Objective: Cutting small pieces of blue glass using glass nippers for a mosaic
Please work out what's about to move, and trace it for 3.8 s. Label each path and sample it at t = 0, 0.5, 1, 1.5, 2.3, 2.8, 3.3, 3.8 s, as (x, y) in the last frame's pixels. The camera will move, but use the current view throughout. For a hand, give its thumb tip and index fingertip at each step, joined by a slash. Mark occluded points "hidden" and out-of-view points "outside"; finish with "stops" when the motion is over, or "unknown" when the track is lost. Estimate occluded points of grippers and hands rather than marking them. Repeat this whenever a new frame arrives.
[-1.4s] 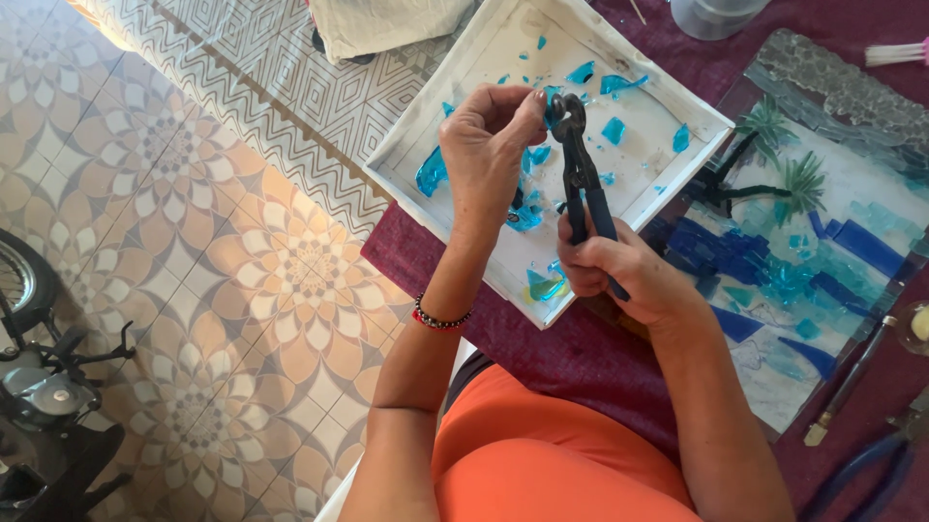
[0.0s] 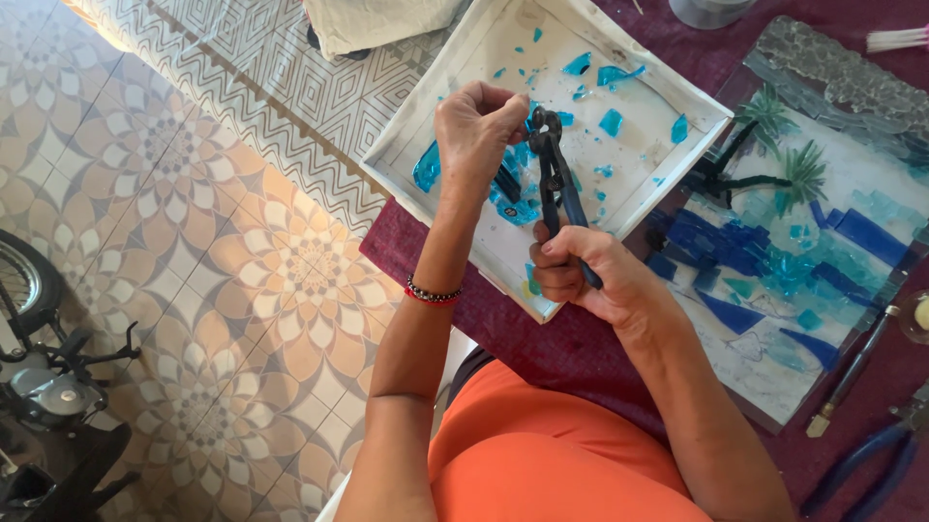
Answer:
small blue glass piece: (530, 116) (530, 118) (530, 119) (544, 90) (536, 105) (530, 108) stops
left hand: (523, 102)/(522, 110) (525, 101)/(522, 110) (523, 103)/(520, 112) (536, 87)/(533, 95) (528, 99)/(530, 106) (521, 97)/(521, 108) stops
right hand: (545, 249)/(552, 247) (540, 239)/(557, 246) (546, 243)/(556, 243) (533, 247)/(537, 243) (541, 228)/(571, 245) (537, 235)/(543, 244) (541, 243)/(570, 249) (530, 231)/(559, 248)

